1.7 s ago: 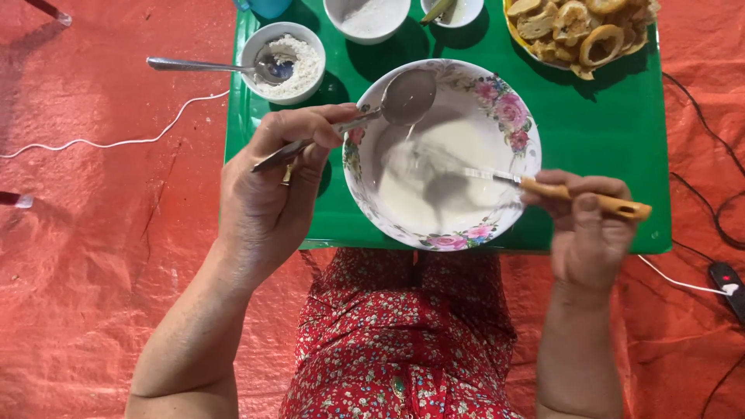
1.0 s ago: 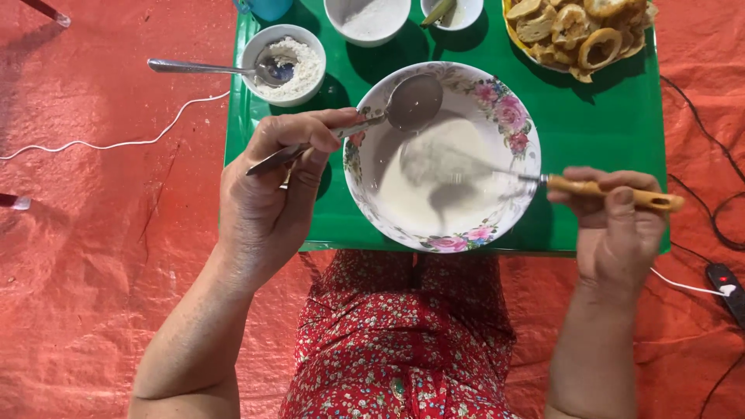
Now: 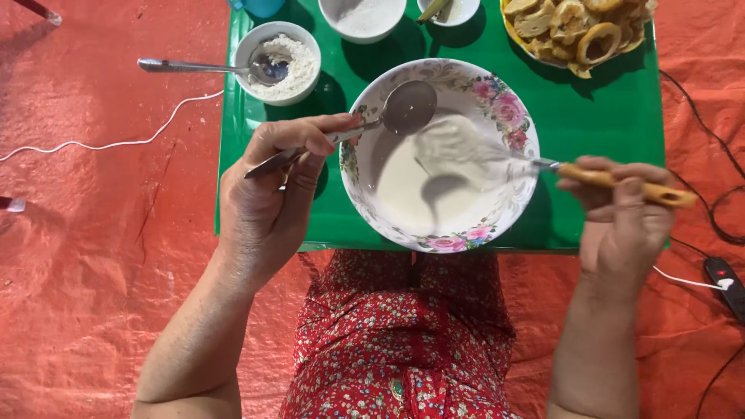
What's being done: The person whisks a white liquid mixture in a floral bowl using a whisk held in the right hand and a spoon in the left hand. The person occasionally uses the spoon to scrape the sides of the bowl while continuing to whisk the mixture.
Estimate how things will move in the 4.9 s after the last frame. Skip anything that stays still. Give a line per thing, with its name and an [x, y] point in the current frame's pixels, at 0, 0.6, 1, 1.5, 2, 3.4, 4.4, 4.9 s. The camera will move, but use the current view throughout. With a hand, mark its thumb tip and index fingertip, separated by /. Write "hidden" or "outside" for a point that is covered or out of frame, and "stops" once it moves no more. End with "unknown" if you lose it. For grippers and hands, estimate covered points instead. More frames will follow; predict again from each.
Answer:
wire whisk with wooden handle: [547, 165] [581, 174] [579, 194] [542, 186] [567, 175] [557, 184] [527, 152] [550, 177]
large metal spoon: [346, 134] [368, 158] [366, 172] [336, 173] [327, 169] [335, 170] [338, 172] [332, 174]
left hand: [311, 146]/[327, 154] [364, 184]/[372, 172] [354, 198]/[366, 191] [311, 198]/[326, 200] [297, 199]/[310, 202] [305, 201]/[317, 201] [307, 202]/[319, 202] [302, 204]/[312, 205]
right hand: [634, 179]/[631, 173] [676, 178]/[665, 174] [666, 184]/[640, 188] [638, 176]/[626, 174] [652, 158]/[639, 160] [650, 164]/[634, 162] [613, 156]/[603, 153] [631, 155]/[620, 154]

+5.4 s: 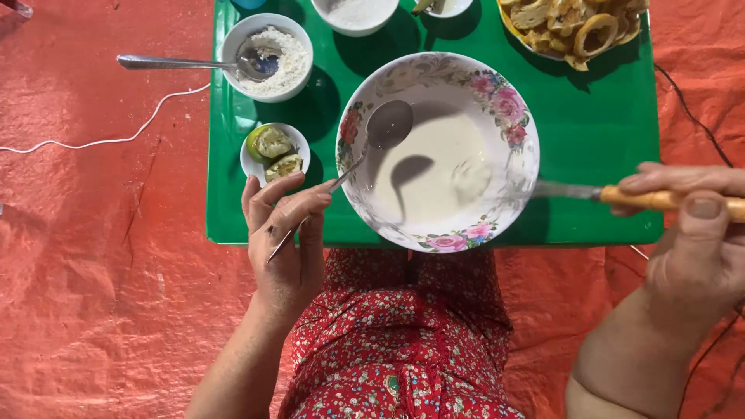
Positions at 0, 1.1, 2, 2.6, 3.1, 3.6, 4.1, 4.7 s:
wire whisk with wooden handle: [588, 193] [567, 147] [520, 165] [624, 189] [600, 175] [582, 196] [593, 198] [594, 187]
large metal spoon: [341, 179] [339, 180] [331, 185] [405, 144] [379, 200] [391, 145] [372, 204] [368, 154]
left hand: [314, 208]/[326, 206] [307, 213]/[316, 212] [295, 220]/[306, 221] [389, 164]/[400, 159] [362, 207]/[372, 197] [390, 171]/[397, 163] [371, 206]/[383, 202] [345, 169]/[355, 160]
right hand: [697, 183]/[656, 182] [659, 151]/[647, 147] [602, 156]/[591, 154] outside/[727, 205] [712, 204]/[698, 193] [699, 218]/[682, 212] [716, 229]/[690, 219] [702, 225]/[680, 218]

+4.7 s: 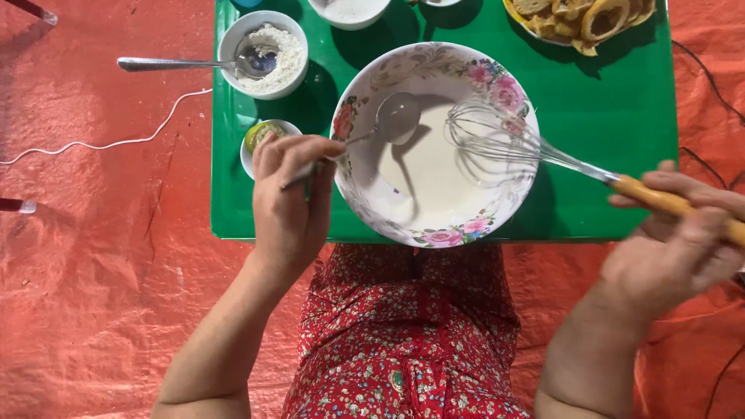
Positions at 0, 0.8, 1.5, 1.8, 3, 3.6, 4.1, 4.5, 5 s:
wire whisk with wooden handle: [595, 172] [628, 195] [570, 163] [564, 179] [609, 179] [549, 173] [601, 196] [632, 196] [530, 168]
large metal spoon: [352, 142] [400, 180] [327, 167] [322, 168] [368, 152] [350, 160] [386, 151] [412, 152] [316, 157]
left hand: [329, 157]/[338, 148] [383, 188]/[390, 178] [295, 194]/[310, 184] [295, 195]/[308, 187] [345, 167]/[356, 157] [327, 185]/[336, 184] [376, 174]/[393, 169] [393, 160]/[401, 152] [282, 175]/[295, 169]
right hand: [710, 211]/[688, 205] outside/[715, 231] [670, 183]/[662, 177] [665, 179]/[646, 176] [721, 232]/[708, 217] [646, 204]/[638, 195] [725, 245]/[706, 228] outside/[739, 237] [616, 199]/[608, 189]

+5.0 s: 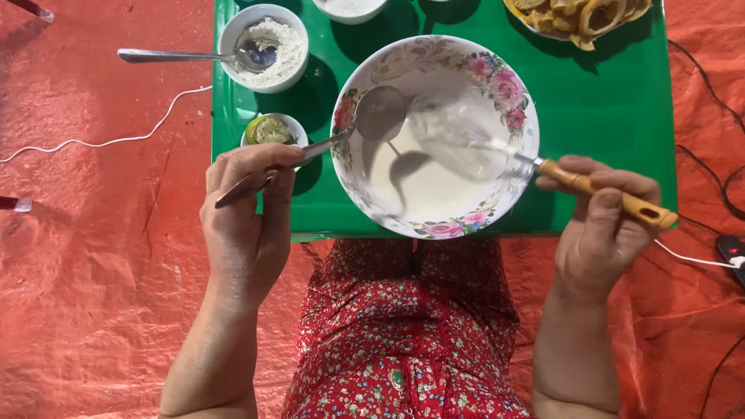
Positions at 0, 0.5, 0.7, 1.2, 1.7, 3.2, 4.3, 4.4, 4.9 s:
wire whisk with wooden handle: [531, 162] [540, 199] [569, 186] [597, 182] [588, 174] [565, 175] [552, 189] [546, 174] [543, 197]
large metal spoon: [319, 148] [384, 132] [389, 139] [374, 173] [364, 131] [364, 185] [343, 186] [344, 180] [334, 175]
left hand: [284, 166]/[298, 160] [376, 155]/[383, 151] [384, 165]/[397, 159] [366, 165]/[369, 163] [336, 153]/[350, 142] [344, 194]/[357, 187] [327, 222]/[323, 208] [327, 216]/[327, 200] [313, 207]/[320, 201]
right hand: [617, 191]/[609, 182] [637, 214]/[626, 205] [671, 211]/[662, 204] [710, 228]/[696, 215] [683, 214]/[673, 207] [635, 208]/[650, 203] [624, 217]/[638, 210] [613, 214]/[623, 206] [623, 227]/[628, 216]

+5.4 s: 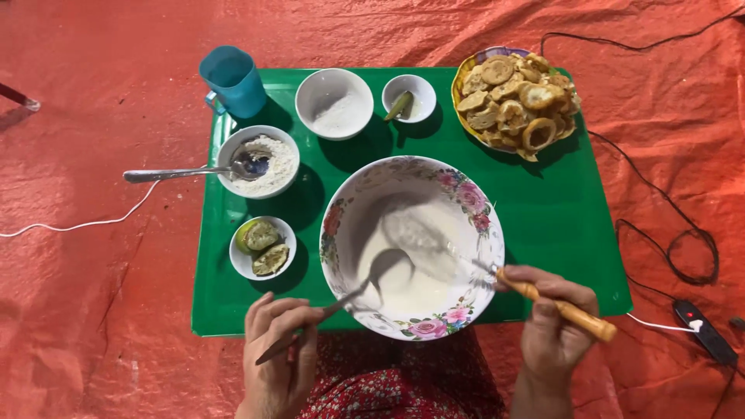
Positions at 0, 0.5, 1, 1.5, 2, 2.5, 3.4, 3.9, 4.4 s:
wire whisk with wooden handle: [489, 269] [531, 274] [534, 283] [529, 285] [518, 279] [560, 309] [511, 291] [534, 289] [544, 291]
large metal spoon: [336, 305] [359, 291] [345, 255] [323, 267] [330, 286] [366, 256] [316, 289] [345, 288] [349, 277]
left hand: [309, 324]/[320, 313] [339, 306]/[349, 296] [329, 278]/[336, 266] [306, 285]/[314, 274] [307, 301]/[316, 289] [345, 270]/[350, 259] [293, 308]/[304, 297] [320, 302]/[327, 290] [328, 295]/[333, 285]
right hand: [548, 298]/[551, 288] [593, 309]/[599, 300] [601, 322]/[607, 311] [600, 323]/[604, 312] [583, 320]/[588, 308] [650, 353]/[647, 338] [582, 323]/[581, 308] [605, 329]/[606, 317] [614, 326]/[613, 314]

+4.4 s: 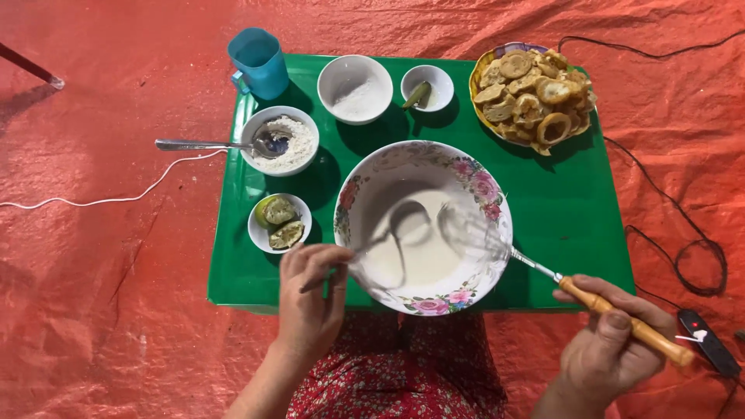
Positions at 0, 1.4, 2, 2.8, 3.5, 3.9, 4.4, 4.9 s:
wire whisk with wooden handle: [549, 274] [539, 279] [533, 290] [553, 279] [521, 247] [544, 276] [556, 286] [586, 293]
large metal spoon: [362, 250] [337, 249] [357, 268] [377, 216] [338, 261] [375, 235] [372, 275] [392, 227]
left hand: [341, 267]/[347, 256] [319, 269]/[331, 263] [347, 279]/[356, 278] [370, 232]/[374, 229] [305, 276]/[319, 270] [361, 254]/[370, 250] [365, 285]/[372, 281] [374, 235]/[383, 224]
right hand: [617, 307]/[617, 297] [615, 298]/[610, 286] [589, 304]/[591, 287] [642, 317]/[634, 304] [577, 279]/[578, 274] [620, 310]/[617, 299] [636, 324]/[633, 311] [681, 352]/[674, 339]

